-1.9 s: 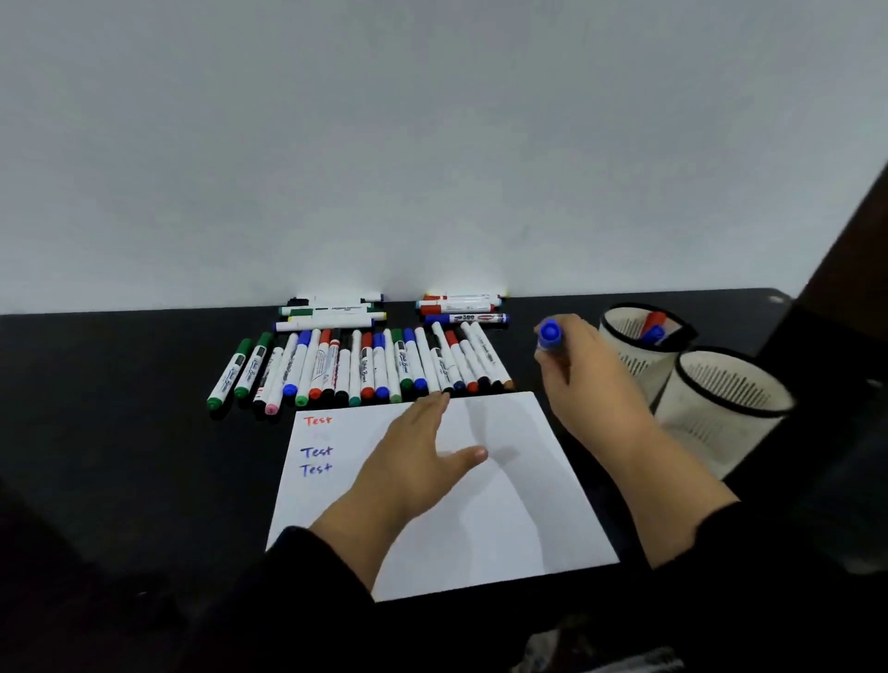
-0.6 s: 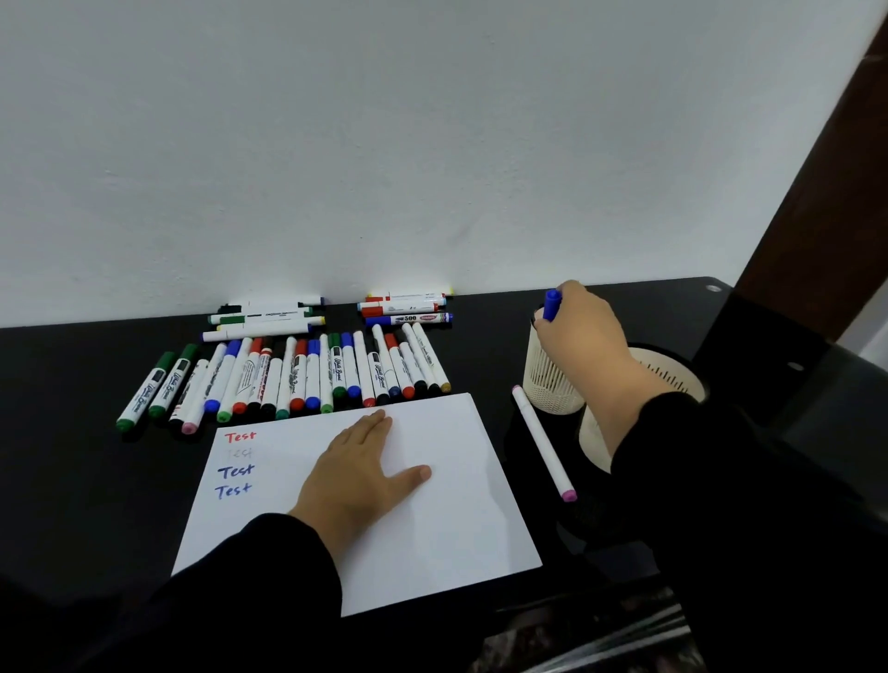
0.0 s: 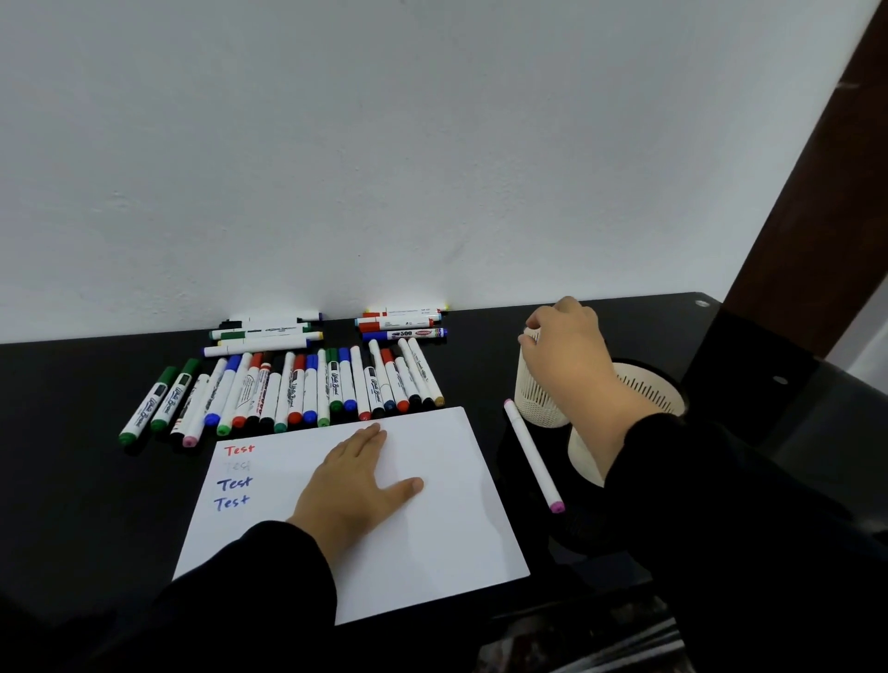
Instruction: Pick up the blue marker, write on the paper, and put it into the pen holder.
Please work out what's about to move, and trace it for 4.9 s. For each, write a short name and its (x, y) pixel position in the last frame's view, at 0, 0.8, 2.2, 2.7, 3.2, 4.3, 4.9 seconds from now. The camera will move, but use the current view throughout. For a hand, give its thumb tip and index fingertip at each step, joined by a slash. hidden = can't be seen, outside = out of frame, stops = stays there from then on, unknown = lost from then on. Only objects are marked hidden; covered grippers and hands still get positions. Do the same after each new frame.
blue-capped white marker: (549, 336) (563, 353) (563, 353) (563, 353) (563, 353) hidden hidden
blue marker with colourful label: (405, 334) (405, 334) (350, 408) (296, 476) (311, 473) (300, 443) (275, 471)
left hand: (419, 467)/(380, 416) (374, 375)/(353, 335) (303, 419)/(277, 388) (212, 496)/(227, 483) (236, 510)/(246, 521) (144, 474)/(157, 462) (146, 482)/(159, 472)
right hand: (525, 325)/(532, 315) (434, 332)/(422, 317) (405, 415)/(379, 395) (330, 462)/(339, 434) (288, 453)/(276, 481) (255, 434)/(256, 472) (229, 469)/(241, 494)

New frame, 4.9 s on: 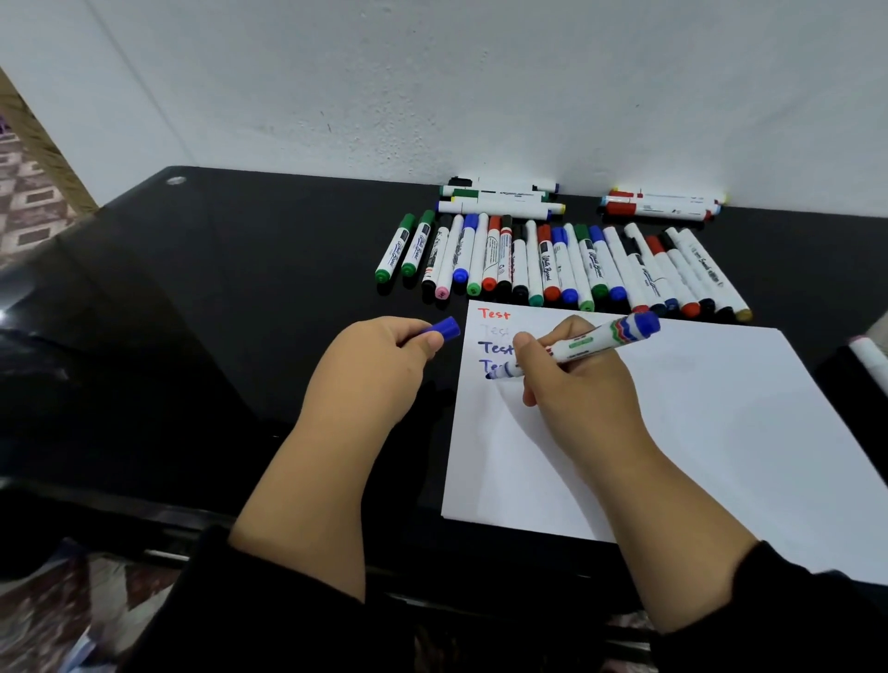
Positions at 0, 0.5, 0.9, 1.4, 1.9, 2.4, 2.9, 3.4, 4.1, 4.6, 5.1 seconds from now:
blue marker with colourful label: (576, 346) (565, 351) (571, 352) (580, 351) (596, 344) (651, 316) (652, 317) (646, 314) (670, 323) (632, 351) outside
left hand: (430, 321)/(431, 315) (432, 323)/(434, 319) (433, 324)/(434, 318) (434, 324)/(435, 318) (435, 326)/(436, 317) (466, 334)/(475, 325) (536, 346)/(554, 335) (536, 326)/(551, 319) (540, 326)/(552, 321) (549, 341)/(550, 320) (698, 334)/(659, 281)
right hand: (520, 330)/(537, 361) (511, 335)/(529, 363) (518, 339)/(538, 369) (530, 336)/(548, 365) (551, 337)/(569, 362) (584, 299)/(610, 319) (568, 304)/(592, 328) (603, 295)/(619, 321) (627, 305)/(629, 327) (654, 350)/(645, 319) (845, 291)/(845, 277)

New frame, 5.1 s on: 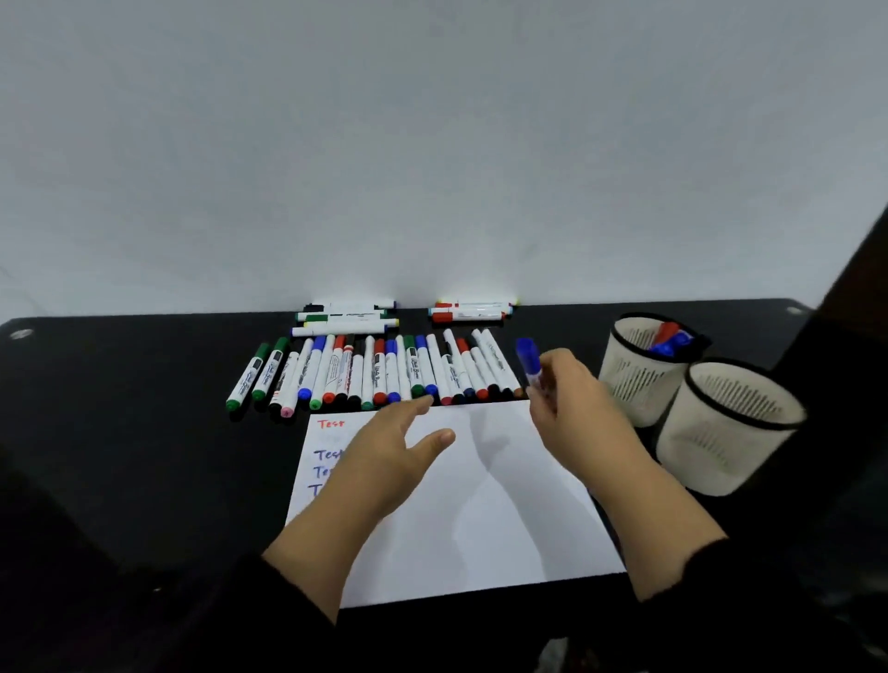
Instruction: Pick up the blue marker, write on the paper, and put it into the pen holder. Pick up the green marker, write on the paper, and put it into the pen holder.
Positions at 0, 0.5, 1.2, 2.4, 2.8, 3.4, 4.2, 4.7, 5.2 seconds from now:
blue marker with colourful label: (533, 368) (677, 313) (642, 321) hidden (640, 335) stops
green-capped white marker: (247, 376) (247, 376) (247, 376) (247, 376) (247, 376) (249, 375) (272, 372) (393, 406) (439, 424)
left hand: (450, 421)/(433, 384) (519, 448)/(480, 390) (518, 450)/(479, 394) (501, 433)/(474, 392) (338, 440)/(298, 385) (225, 468)/(177, 422) (226, 471)/(177, 429) (331, 441)/(319, 406) (393, 458)/(394, 438)
right hand: (527, 380)/(528, 371) (658, 316)/(663, 310) (631, 324)/(644, 309) (579, 315)/(586, 312) (408, 362)/(414, 366) (234, 384)/(220, 361) (243, 373)/(239, 358) (418, 375)/(415, 378) (412, 399)/(427, 432)

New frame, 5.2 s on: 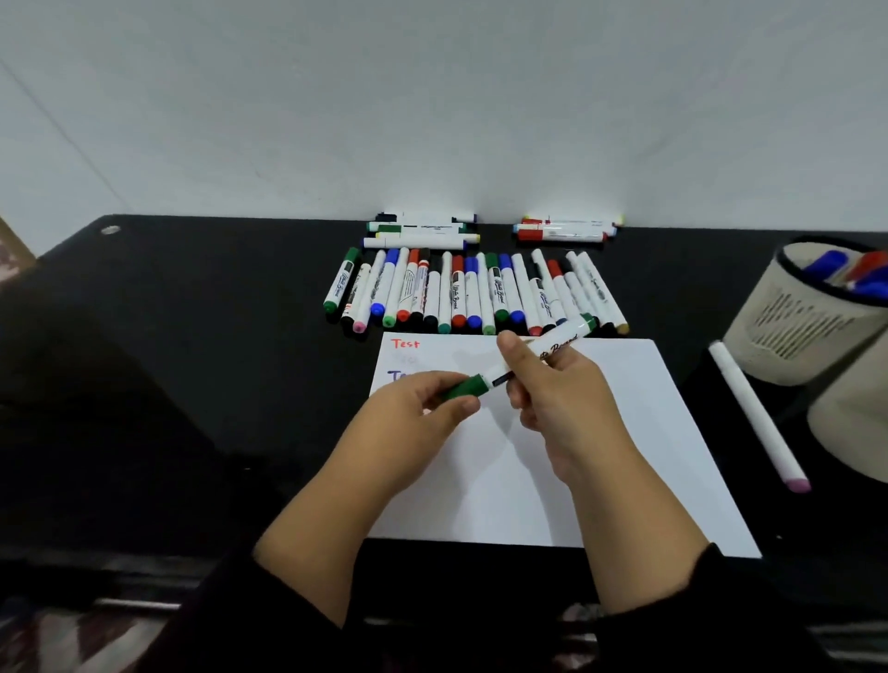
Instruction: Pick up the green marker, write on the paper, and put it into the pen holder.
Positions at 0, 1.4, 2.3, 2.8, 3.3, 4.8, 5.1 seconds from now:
green-capped white marker: (524, 359) (458, 387) (462, 389) (458, 393) (467, 392) (464, 372) (472, 374)
left hand: (474, 392)/(474, 370) (349, 380)/(359, 365) (352, 377)/(363, 363) (356, 377)/(366, 363) (359, 379)/(366, 361) (397, 386)/(414, 370) (404, 382)/(428, 385)
right hand: (501, 328)/(516, 367) (423, 374)/(425, 401) (424, 379)/(432, 405) (421, 384)/(428, 409) (431, 381)/(441, 409) (435, 356)/(432, 374) (445, 353)/(438, 375)

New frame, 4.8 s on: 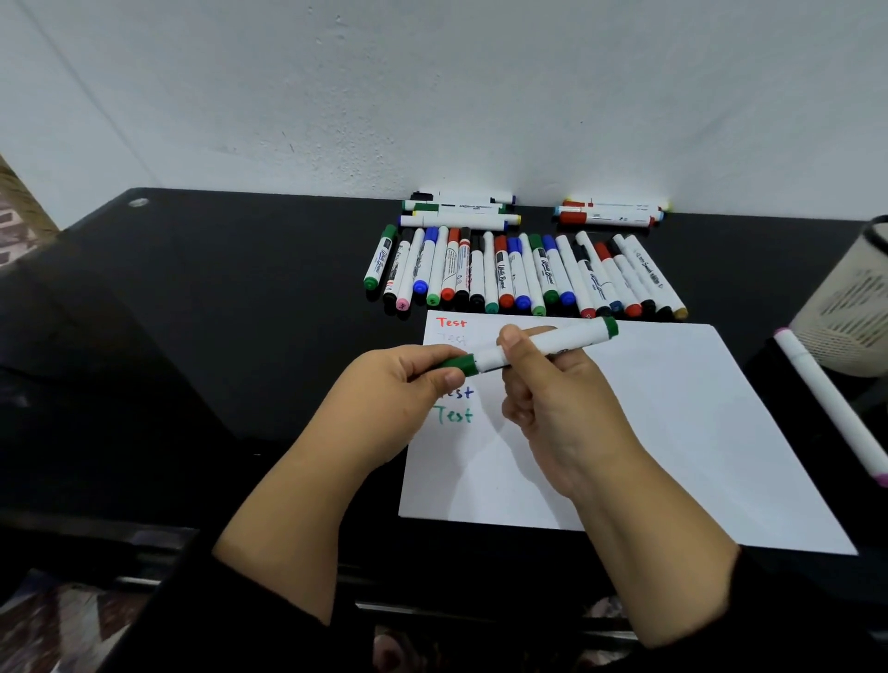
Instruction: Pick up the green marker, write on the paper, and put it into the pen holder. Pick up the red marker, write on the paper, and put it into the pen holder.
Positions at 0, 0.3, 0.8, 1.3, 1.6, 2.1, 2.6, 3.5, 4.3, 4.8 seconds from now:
green-capped white marker: (530, 347) (538, 349) (524, 345) (520, 346) (667, 317) outside outside outside stops
left hand: (458, 360)/(476, 343) (465, 356)/(491, 360) (452, 343)/(465, 319) (474, 339)/(480, 313) (571, 357)/(536, 287) (684, 387)/(622, 311) (680, 389)/(624, 317) (676, 392)/(618, 320) (592, 271)/(565, 226) (576, 272)/(552, 231)
right hand: (501, 328)/(500, 346) (511, 326)/(506, 349) (527, 324)/(528, 331) (543, 360)/(538, 321) (663, 326)/(662, 308) outside outside outside (644, 214)/(640, 201) (609, 219)/(597, 203)

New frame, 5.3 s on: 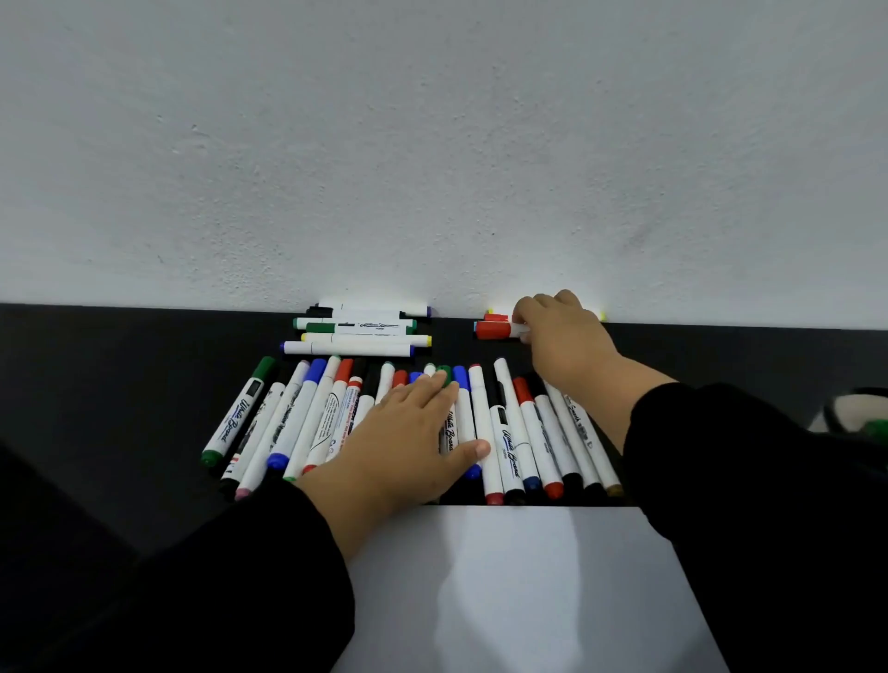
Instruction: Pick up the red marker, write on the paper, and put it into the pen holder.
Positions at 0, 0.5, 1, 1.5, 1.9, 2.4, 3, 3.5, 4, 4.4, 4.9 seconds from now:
red-capped white marker: (522, 330) (480, 475) outside outside outside outside outside outside outside outside outside
left hand: (487, 432)/(459, 366) (412, 476)/(428, 494) outside outside outside outside outside outside outside outside outside
right hand: (534, 328)/(521, 314) (504, 462)/(457, 410) (425, 666)/(421, 603) (425, 646)/(488, 557) (379, 651)/outside (327, 651)/outside (266, 656)/outside (307, 635)/outside (265, 663)/outside (316, 617)/outside (304, 620)/outside

